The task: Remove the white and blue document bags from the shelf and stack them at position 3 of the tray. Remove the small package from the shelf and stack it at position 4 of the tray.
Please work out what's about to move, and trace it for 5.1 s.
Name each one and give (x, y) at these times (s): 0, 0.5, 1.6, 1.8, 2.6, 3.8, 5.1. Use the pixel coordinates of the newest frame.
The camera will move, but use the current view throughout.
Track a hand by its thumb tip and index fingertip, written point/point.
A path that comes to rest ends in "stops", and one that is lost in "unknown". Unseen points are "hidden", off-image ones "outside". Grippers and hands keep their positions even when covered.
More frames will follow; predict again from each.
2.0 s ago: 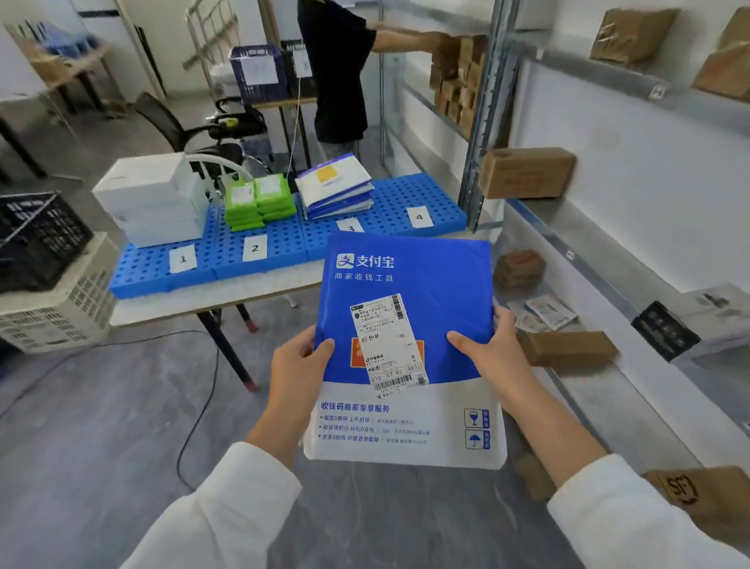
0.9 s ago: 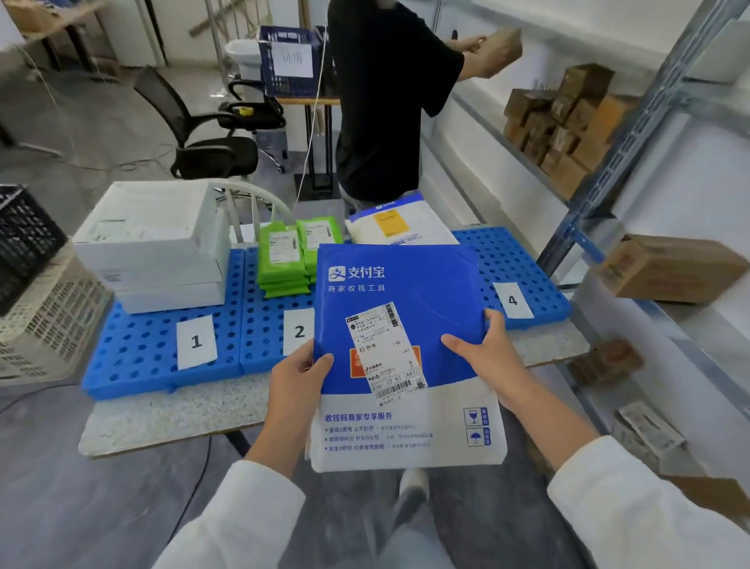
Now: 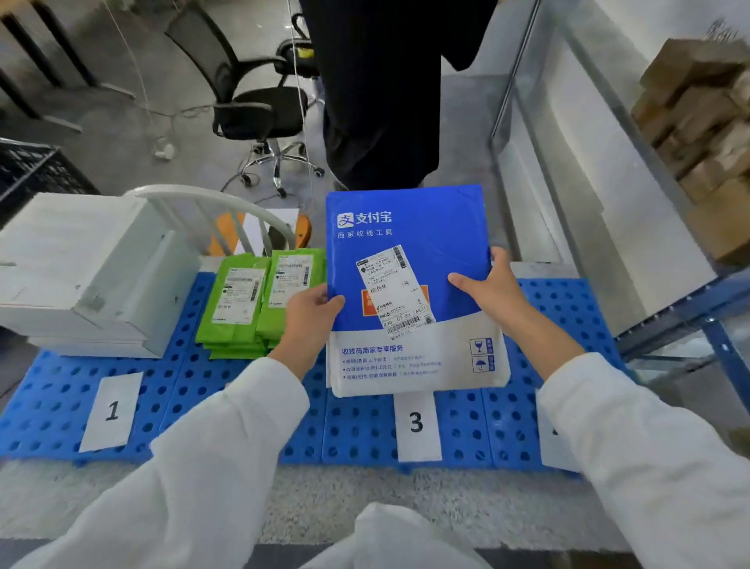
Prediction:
left hand: (340, 293)/(347, 290) (360, 289)/(359, 295) (425, 291)/(445, 249) (503, 371)/(533, 321) unknown
right hand: (451, 271)/(479, 249) (440, 264)/(458, 250) (493, 347)/(532, 303) (559, 461)/(615, 420) unknown

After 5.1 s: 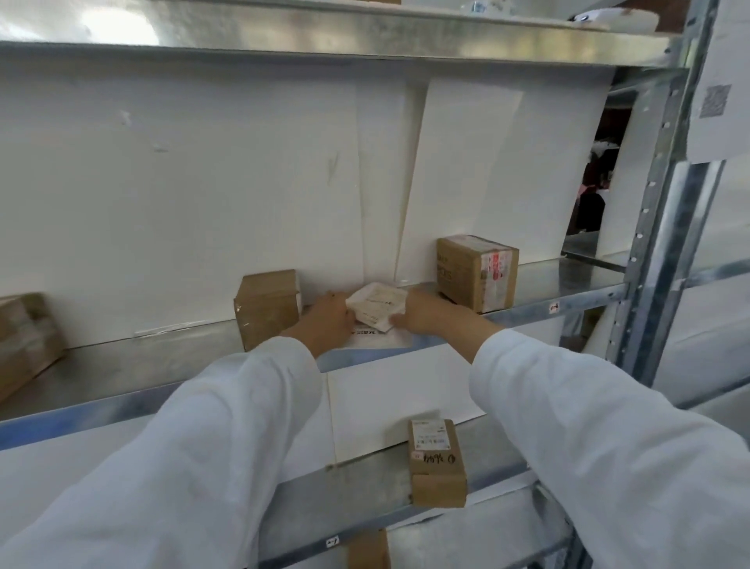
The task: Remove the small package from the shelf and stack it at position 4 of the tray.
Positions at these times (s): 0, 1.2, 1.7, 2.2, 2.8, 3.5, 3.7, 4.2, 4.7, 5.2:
small clear packages with yellowish label: (377, 307) (370, 310) (301, 394) outside hidden hidden hidden hidden hidden hidden
left hand: (348, 308)/(345, 309) (355, 316)/(347, 308) (260, 400)/(235, 356) outside unknown
right hand: (389, 313)/(406, 302) (382, 310)/(398, 293) (332, 385)/(328, 349) outside unknown

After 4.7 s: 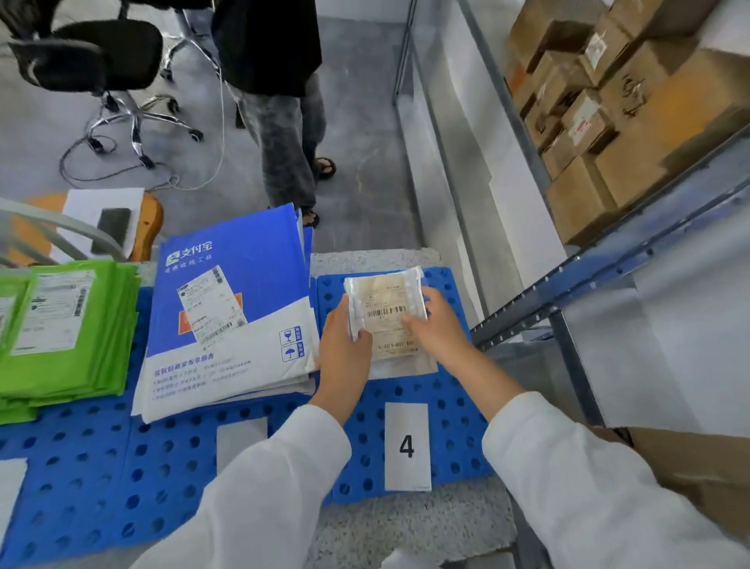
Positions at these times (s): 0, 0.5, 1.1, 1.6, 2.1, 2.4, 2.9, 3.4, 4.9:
small clear packages with yellowish label: (388, 319) (376, 313) (370, 309) (371, 335) stops
left hand: (361, 329)/(355, 294) (366, 328)/(356, 291) (400, 307)/(393, 287) (509, 320)/(521, 263) outside unknown
right hand: (406, 311)/(413, 288) (394, 322)/(389, 296) (411, 326)/(422, 317) (541, 334)/(567, 292) outside unknown

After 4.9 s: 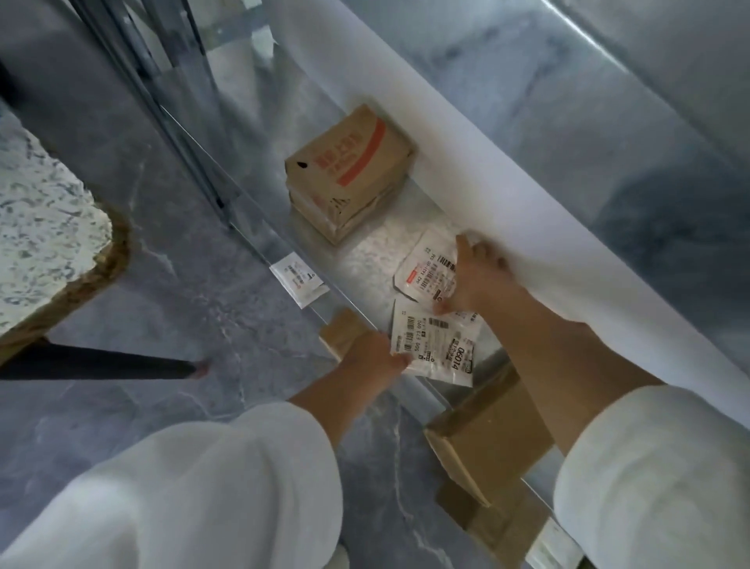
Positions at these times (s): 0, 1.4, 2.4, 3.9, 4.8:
small white packets with red-marked label: (435, 305) (390, 313) hidden hidden hidden
left hand: (411, 354)/(402, 349) (342, 286)/(351, 300) unknown
right hand: (442, 303)/(450, 254) (419, 295)/(408, 308) unknown

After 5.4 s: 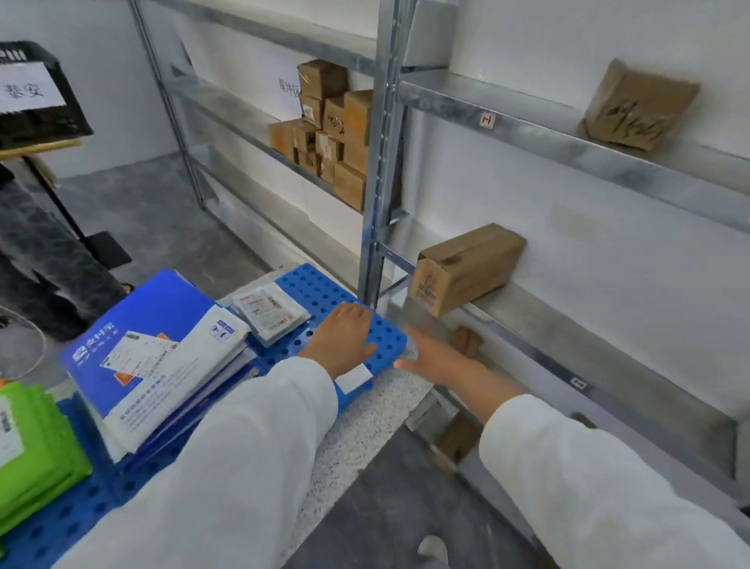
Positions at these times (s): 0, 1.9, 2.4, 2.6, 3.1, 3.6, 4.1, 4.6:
small white packets labeled 01050: (431, 413) (417, 405) (416, 405) (417, 405) (407, 412) (396, 428) (413, 442) (469, 480)
left hand: (378, 336)/(370, 312) (407, 417)/(403, 409) (410, 413)/(399, 409) (403, 408)/(399, 408) (397, 416)/(394, 419) (388, 442)/(386, 439) (404, 446)/(403, 445) (454, 488)/(452, 492)
right hand: (403, 361)/(408, 342) (419, 421)/(420, 419) (418, 422)/(421, 418) (418, 422)/(418, 422) (416, 424)/(418, 422) (416, 426)/(414, 427) (434, 451)/(436, 444) (499, 489)/(497, 482)

